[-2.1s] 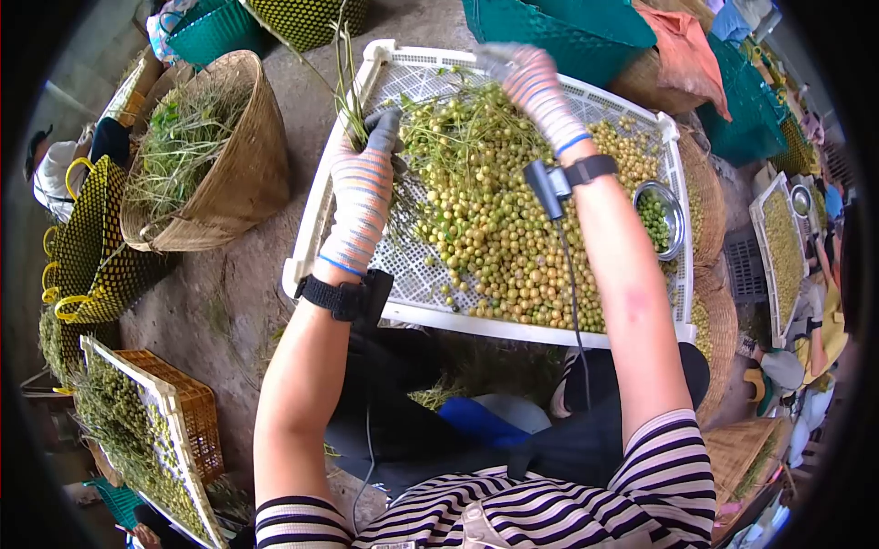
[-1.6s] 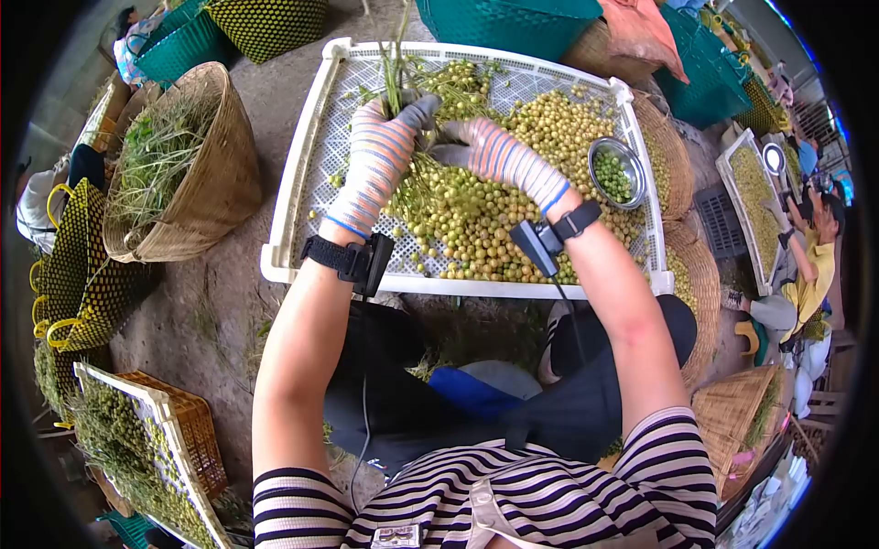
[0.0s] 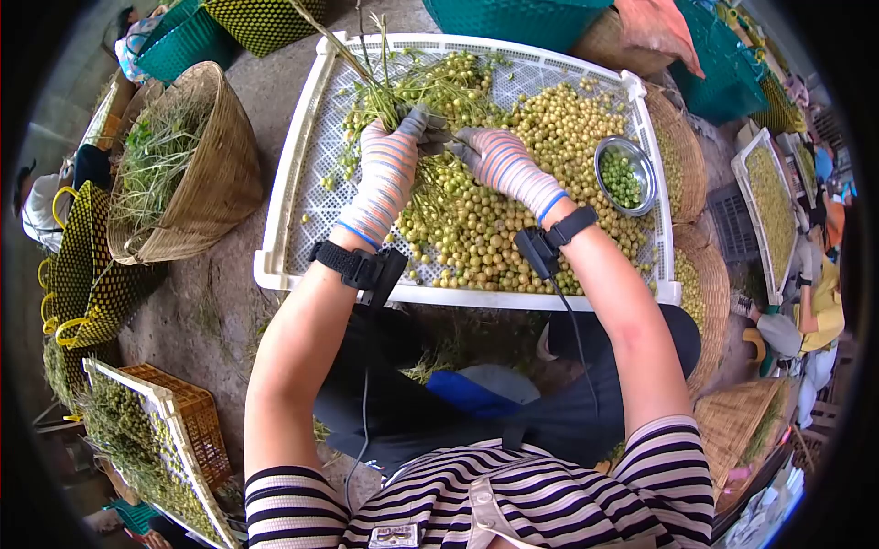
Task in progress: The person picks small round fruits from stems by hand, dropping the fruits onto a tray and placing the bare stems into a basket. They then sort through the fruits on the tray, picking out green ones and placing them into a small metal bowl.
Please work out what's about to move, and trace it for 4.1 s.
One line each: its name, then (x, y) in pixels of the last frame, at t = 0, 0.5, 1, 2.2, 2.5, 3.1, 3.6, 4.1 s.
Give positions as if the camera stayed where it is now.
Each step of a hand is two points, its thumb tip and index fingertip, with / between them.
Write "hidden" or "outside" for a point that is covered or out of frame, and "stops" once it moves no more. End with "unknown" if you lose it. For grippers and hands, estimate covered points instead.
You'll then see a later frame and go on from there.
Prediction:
bundle of green stems: (394, 121) (377, 120) (368, 121) (342, 122) (370, 103) (407, 111) (392, 110) (360, 104)
fruit sprig with curved stalk: hidden hidden hidden (438, 86) (470, 63) hidden hidden hidden
left hand: (424, 107)/(431, 112) (408, 107)/(421, 114) (398, 107)/(407, 114) (370, 100)/(371, 117) (406, 94)/(403, 88) (438, 113)/(435, 111) (422, 104)/(420, 101) (396, 91)/(394, 88)
right hand: (455, 150)/(456, 139) (454, 148)/(459, 140) (468, 145)/(466, 134) (455, 71)/(459, 66) (460, 78)/(462, 70) (439, 161)/(438, 152) (456, 145)/(466, 134) (453, 156)/(450, 105)

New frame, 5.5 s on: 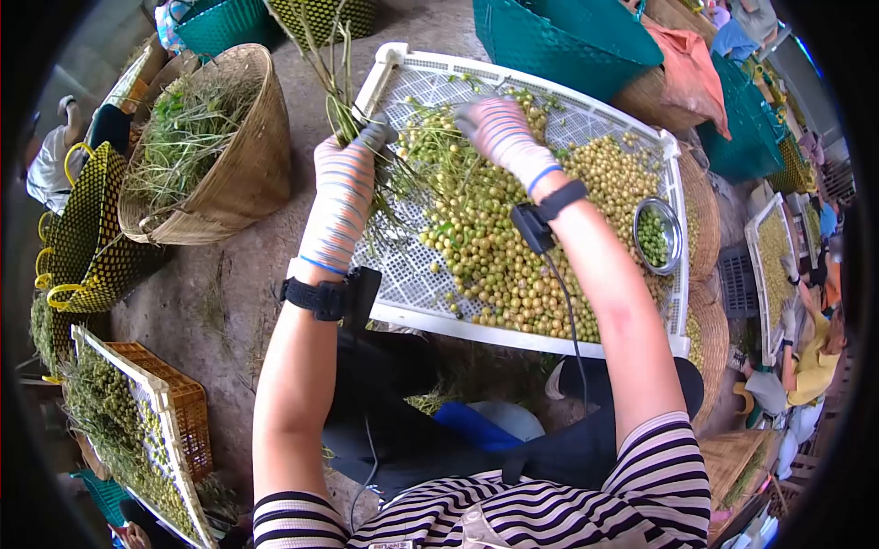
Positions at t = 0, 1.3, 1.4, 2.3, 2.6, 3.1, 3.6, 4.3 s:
bundle of green stems: (352, 135) (462, 143) (454, 136) (369, 132) (372, 130) (434, 138) (461, 131) (511, 215)
fruit sprig with thick stalk: hidden hidden hidden (489, 123) (489, 123) (557, 135) (603, 143) (644, 157)
left hand: (379, 120)/(383, 124) (505, 142)/(500, 140) (498, 135)/(493, 135) (409, 115)/(405, 118) (389, 120)/(392, 123) (473, 145)/(460, 117) (508, 131)/(491, 120) (540, 229)/(532, 216)
right hand: (466, 125)/(470, 120) (518, 201)/(520, 188) (527, 204)/(528, 194) (553, 186)/(557, 168) (494, 141)/(479, 126) (555, 103)/(546, 88) (581, 110)/(576, 82) (617, 121)/(622, 107)

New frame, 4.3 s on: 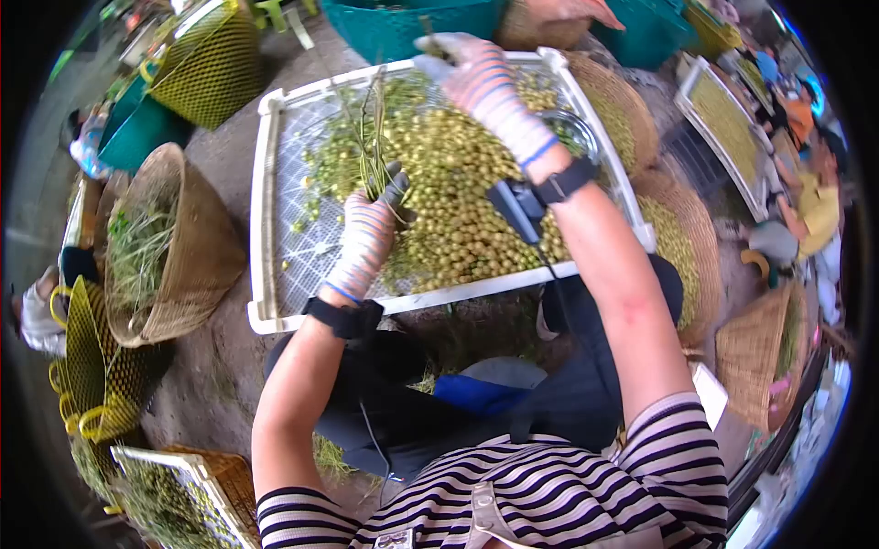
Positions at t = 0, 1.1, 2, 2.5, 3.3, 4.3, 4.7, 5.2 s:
bundle of green stems: (376, 185) (355, 141) (338, 146) (333, 137) (318, 137) (331, 155) (310, 148) (308, 141)
left hand: (403, 184)/(400, 177) (377, 129)/(374, 118) (368, 143)/(373, 149) (357, 131)/(366, 139) (341, 127)/(352, 136) (357, 157)/(359, 146) (341, 139)/(342, 133) (340, 130)/(345, 124)
right hand: (417, 62)/(420, 48) (399, 162)/(405, 142) (378, 189)/(373, 173) (400, 159)/(411, 150) (436, 144)/(445, 141) (381, 189)/(381, 169) (391, 164)/(400, 153) (425, 157)/(443, 143)

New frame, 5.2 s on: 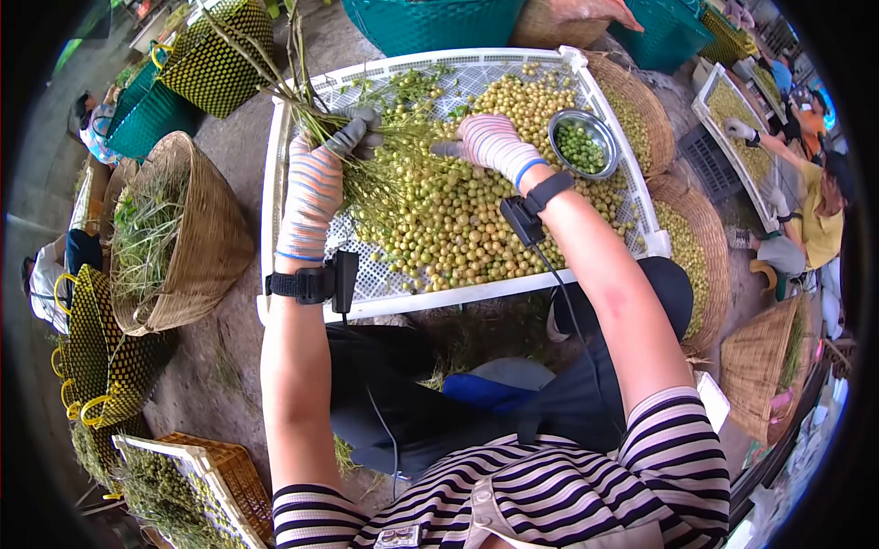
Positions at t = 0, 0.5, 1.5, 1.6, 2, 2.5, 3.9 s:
bundle of green stems: (327, 135) (319, 141) (336, 139) (336, 136) (311, 136) (312, 146) (284, 159)
left hand: (361, 124)/(366, 118) (353, 131)/(359, 124) (379, 128)/(382, 119) (378, 128)/(381, 117) (338, 119)/(343, 113) (340, 131)/(346, 124) (291, 129)/(305, 120)
right hand: (445, 154)/(463, 140) (403, 169)/(403, 153) (446, 137)/(466, 131) (449, 135)/(471, 130) (450, 153)/(433, 101) (406, 160)/(411, 149) (389, 190)/(374, 182)

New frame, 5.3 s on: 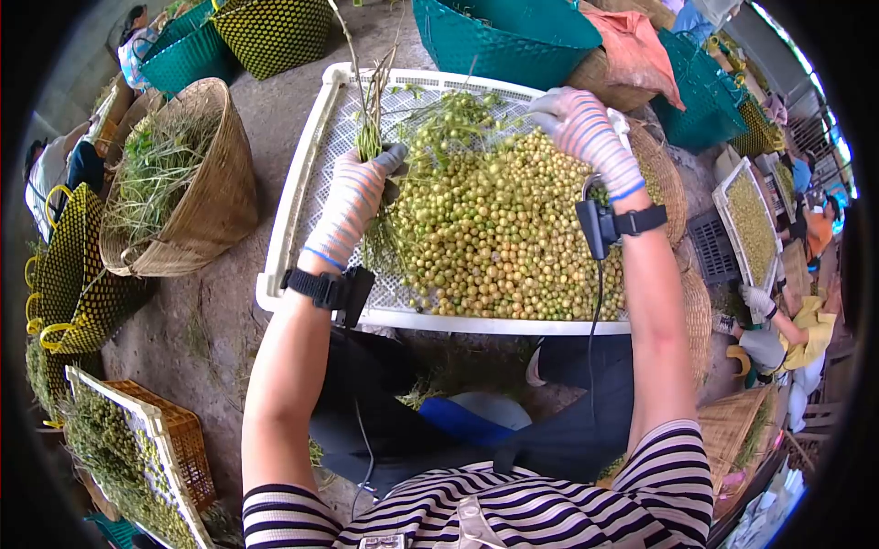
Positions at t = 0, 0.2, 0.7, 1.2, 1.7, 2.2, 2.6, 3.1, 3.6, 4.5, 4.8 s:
bundle of green stems: (369, 158) (376, 159) (357, 154) (366, 148) (447, 166) (372, 128) (463, 142) (447, 137) (433, 132) (341, 131) (344, 131)
leafy fruit sprig: (453, 130) (453, 130) (453, 130) (481, 98) (531, 51) (554, 147) hidden hidden hidden hidden hidden
left hand: (405, 147)/(399, 152) (409, 148)/(404, 151) (390, 151)/(388, 150) (402, 146)/(392, 143) (478, 168)/(467, 164) (421, 138)/(408, 127) (507, 154)/(498, 146) (480, 139)/(473, 135) (466, 127)/(463, 129) (356, 110)/(362, 100) (368, 124)/(381, 117)
right hand: (537, 124)/(535, 117) (543, 169)/(545, 161) (475, 110)/(477, 125) (507, 54)/(507, 59) (575, 6)/(566, 8) (551, 86)/(555, 89) (500, 148)/(494, 125) (485, 163)/(485, 151) (469, 164)/(462, 139) (475, 149)/(489, 148) (446, 152)/(453, 149)

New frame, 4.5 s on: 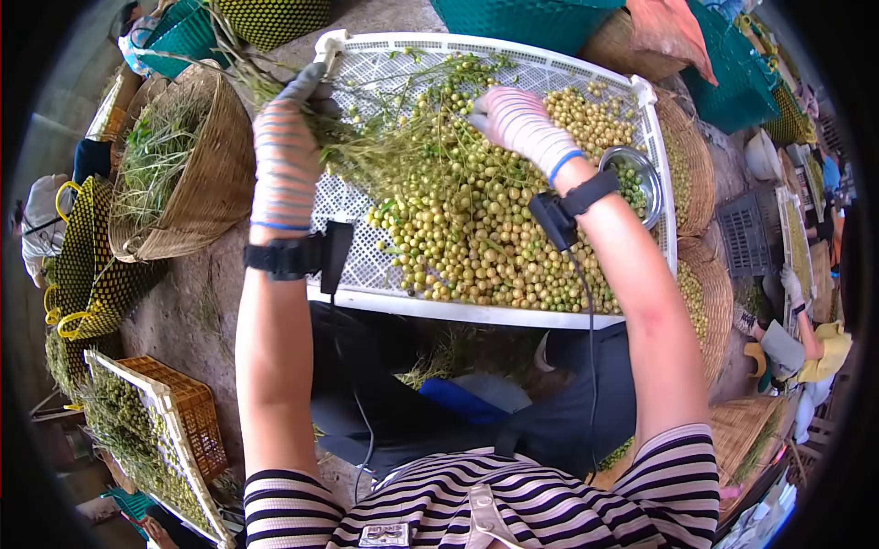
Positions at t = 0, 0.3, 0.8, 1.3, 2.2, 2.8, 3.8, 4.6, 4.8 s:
bundle of green stems: (305, 113) (301, 115) (412, 107) (399, 103) (400, 113) (370, 94) (361, 95) (348, 103) (341, 106)
left hand: (319, 88)/(326, 76) (325, 104)/(344, 93) (460, 103)/(455, 93) (444, 100)/(436, 107) (399, 91)/(399, 91) (372, 68)/(394, 72) (384, 81)/(389, 75) (332, 92)/(361, 101) (339, 86)/(351, 92)
right hand: (470, 118)/(489, 117) (442, 122)/(452, 117) (479, 135)/(476, 123) (453, 125)/(454, 107) (446, 141)/(442, 128) (475, 130)/(482, 114) (505, 130)/(523, 126) (440, 145)/(445, 131) (456, 138)/(463, 123)

